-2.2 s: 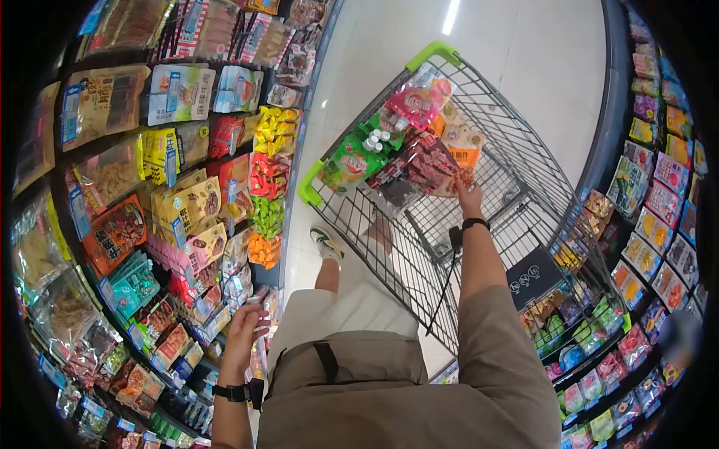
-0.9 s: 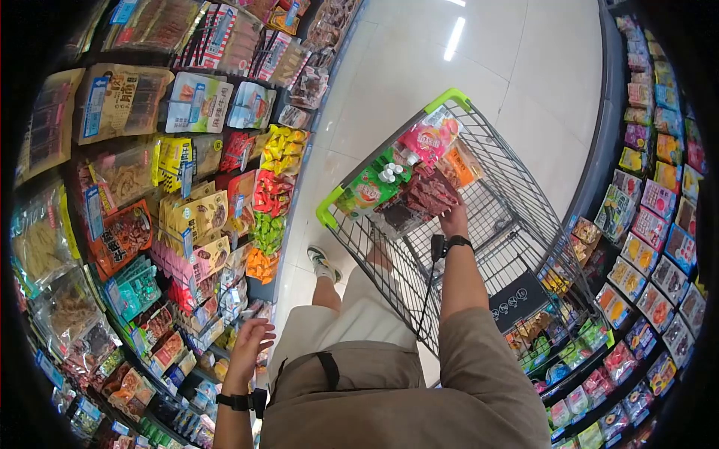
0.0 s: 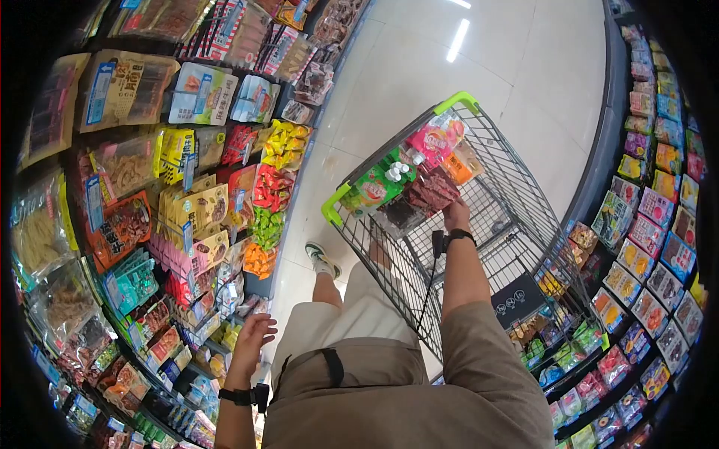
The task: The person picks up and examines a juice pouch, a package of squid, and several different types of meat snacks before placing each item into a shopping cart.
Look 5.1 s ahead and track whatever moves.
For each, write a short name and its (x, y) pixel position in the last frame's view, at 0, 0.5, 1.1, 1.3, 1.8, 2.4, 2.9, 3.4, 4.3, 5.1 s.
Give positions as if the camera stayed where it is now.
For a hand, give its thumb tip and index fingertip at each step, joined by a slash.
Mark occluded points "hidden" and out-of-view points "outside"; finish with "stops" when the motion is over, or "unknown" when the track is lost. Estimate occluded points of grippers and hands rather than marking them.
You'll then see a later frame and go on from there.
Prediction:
large dark red jerky packs: (417, 200) (411, 183) stops
red dried beef pouch: hidden hidden (86, 329) (86, 329) (77, 326) (81, 323) (95, 354) (128, 403) outside outside
red dried beef pouch: hidden hidden hidden hidden hidden hidden hidden (124, 419) (123, 415) (136, 442)
left hand: (264, 323)/(270, 318) (246, 327)/(246, 316) (132, 387)/(120, 385) (121, 382)/(115, 380) (98, 365)/(98, 360) (95, 360)/(90, 355) (109, 394)/(99, 379) (142, 441)/(128, 421) (146, 432)/(130, 411) (140, 446)/(147, 444)
right hand: (449, 200)/(452, 191) (449, 230)/(456, 216) (265, 342)/(263, 312) (224, 355)/(218, 331) (203, 402)/(198, 399) (207, 418)/(203, 418) (187, 420)/(182, 419) (164, 447)/(146, 435) outside outside

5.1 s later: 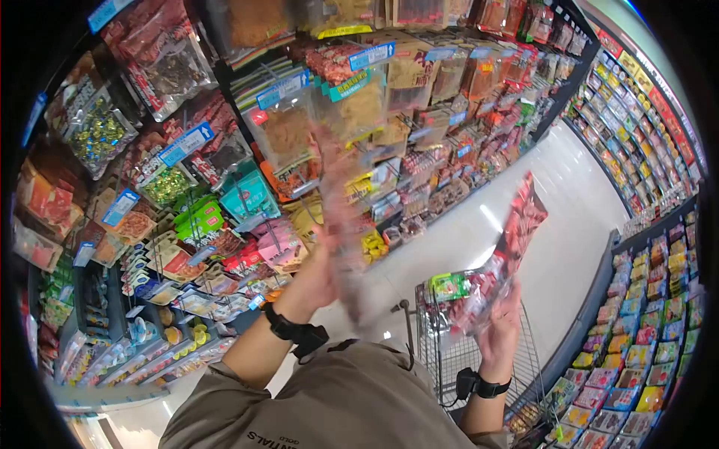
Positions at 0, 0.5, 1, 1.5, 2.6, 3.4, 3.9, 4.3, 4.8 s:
red dried beef pouch: (502, 258) (527, 282) (523, 291) (514, 280) (475, 290) (497, 344) (489, 339) (482, 330) (469, 323)
red dried beef pouch: (340, 230) (355, 226) (356, 230) (374, 247) (456, 263) hidden hidden hidden hidden
left hand: (329, 236)/(352, 245) (392, 250)/(397, 269) (401, 253)/(388, 275) (358, 229)/(369, 250) (458, 305)/(458, 286) (339, 276)/(341, 279) (334, 277)/(336, 280) (311, 278)/(312, 281) (261, 323)/(261, 325)
right hand: (494, 303)/(510, 272) (509, 297)/(478, 281) (498, 307)/(460, 293) (488, 301)/(447, 292) (463, 312)/(463, 296) (483, 354)/(483, 351) (487, 348)/(478, 343) (468, 356)/(479, 349) (466, 334)/(459, 330)

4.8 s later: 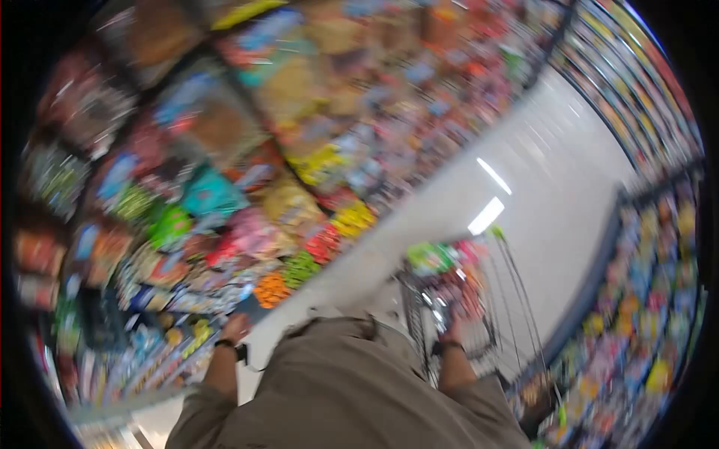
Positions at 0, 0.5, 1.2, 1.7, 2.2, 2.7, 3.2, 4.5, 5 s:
red dried beef pouch: (452, 297) (463, 281) (459, 284) (502, 261) stops
clear jerky bag with green trim: (213, 121) (213, 121) (213, 121) (213, 121) (217, 124) (229, 133) (245, 145) (463, 147) (482, 139)
clear jerky bag with green trim: hidden hidden hidden hidden hidden hidden hidden (318, 118) (232, 133)
left hand: (243, 314)/(245, 315) (242, 345)/(241, 343) (263, 354)/(261, 351) (244, 229)/(229, 217) (215, 136)/(188, 139) unknown
right hand: (453, 307)/(446, 303) (464, 283)/(459, 282) (468, 292)/(458, 300) (443, 308)/(437, 316) (437, 307)/(445, 289) unknown

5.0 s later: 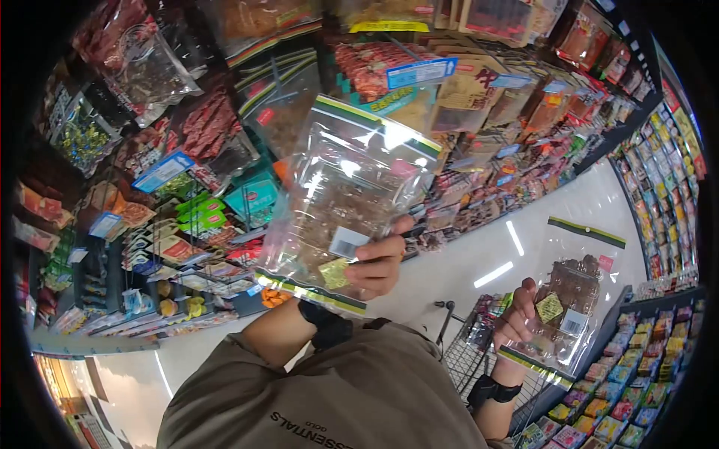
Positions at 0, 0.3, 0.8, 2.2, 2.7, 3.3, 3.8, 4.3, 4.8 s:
clear jerky bag with green trim: (567, 301) (560, 291) (561, 306) (554, 321) (474, 281) (517, 313) (515, 367) (510, 346) (513, 348)
clear jerky bag with green trim: (348, 205) (351, 207) (372, 227) (451, 254) (441, 269) (510, 293) hidden hidden hidden
left hand: (362, 226)/(401, 226) (380, 228)/(411, 227) (383, 237)/(418, 242) (422, 235)/(433, 226) (442, 273)/(442, 257) (520, 321)/(521, 295) (505, 281)/(495, 285) (494, 269)/(486, 276) (468, 260)/(462, 263)
right hand: (541, 301)/(533, 283) (532, 297)/(518, 269) (544, 314)/(512, 282) (549, 314)/(524, 298) (478, 306)/(491, 288) (518, 334)/(519, 319) (517, 370)/(513, 364) (516, 350)/(508, 354) (503, 363)/(492, 362)

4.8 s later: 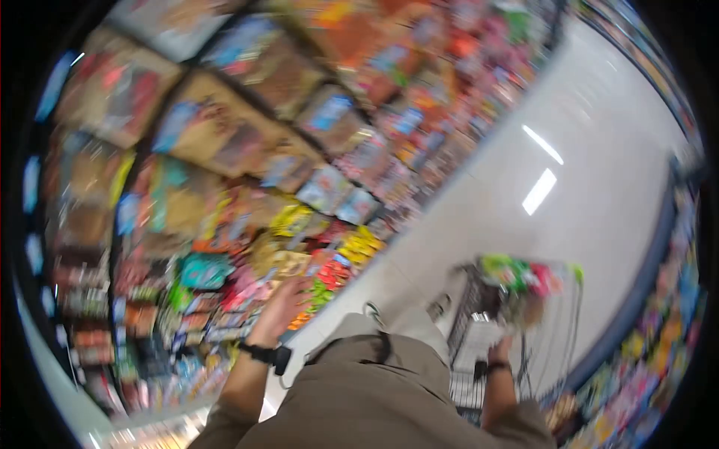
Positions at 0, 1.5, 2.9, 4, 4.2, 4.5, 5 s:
Brazilian barbecue meat bag with teal band: (169, 208) (177, 209) (192, 259) (214, 268) (216, 259) (217, 257) (200, 267)
left hand: (294, 280)/(305, 279) (177, 247)/(175, 245) (189, 301)/(175, 263) (170, 286)/(176, 287) (172, 284)/(177, 281) (174, 279)/(176, 277) (163, 286)/(172, 286)
right hand: (507, 333)/(501, 330) (506, 305)/(515, 285) (210, 294)/(206, 252) (201, 282)/(196, 259) (200, 274)/(195, 254) (194, 269)/(193, 243) (185, 275)/(182, 254)

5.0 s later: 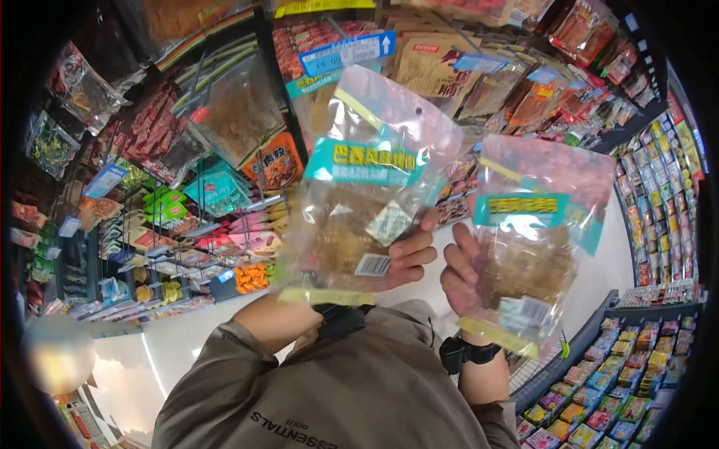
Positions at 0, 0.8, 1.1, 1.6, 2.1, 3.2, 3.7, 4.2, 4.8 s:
Brazilian barbecue meat bag with teal band: (534, 241) (500, 275) (537, 261) (541, 251) (549, 284) (577, 358) (538, 343) (536, 342) (551, 320)
Brazilian barbecue meat bag with teal band: (365, 189) (397, 216) (399, 208) (433, 205) (463, 230) hidden hidden hidden hidden
left hand: (393, 213)/(425, 225) (363, 213)/(377, 187) (365, 234)/(377, 234) (398, 227)/(394, 183) (456, 227)/(486, 252) (547, 298)/(547, 281) (526, 247)/(514, 246) (505, 251)/(494, 251) (492, 181)/(482, 173)
right hand: (511, 237)/(469, 200) (513, 282)/(520, 270) (544, 286)/(543, 286) (543, 271)/(550, 255) (516, 277)/(492, 262) (555, 361)/(556, 358) (519, 343)/(516, 341) (513, 340)/(510, 340) (530, 332)/(526, 328)

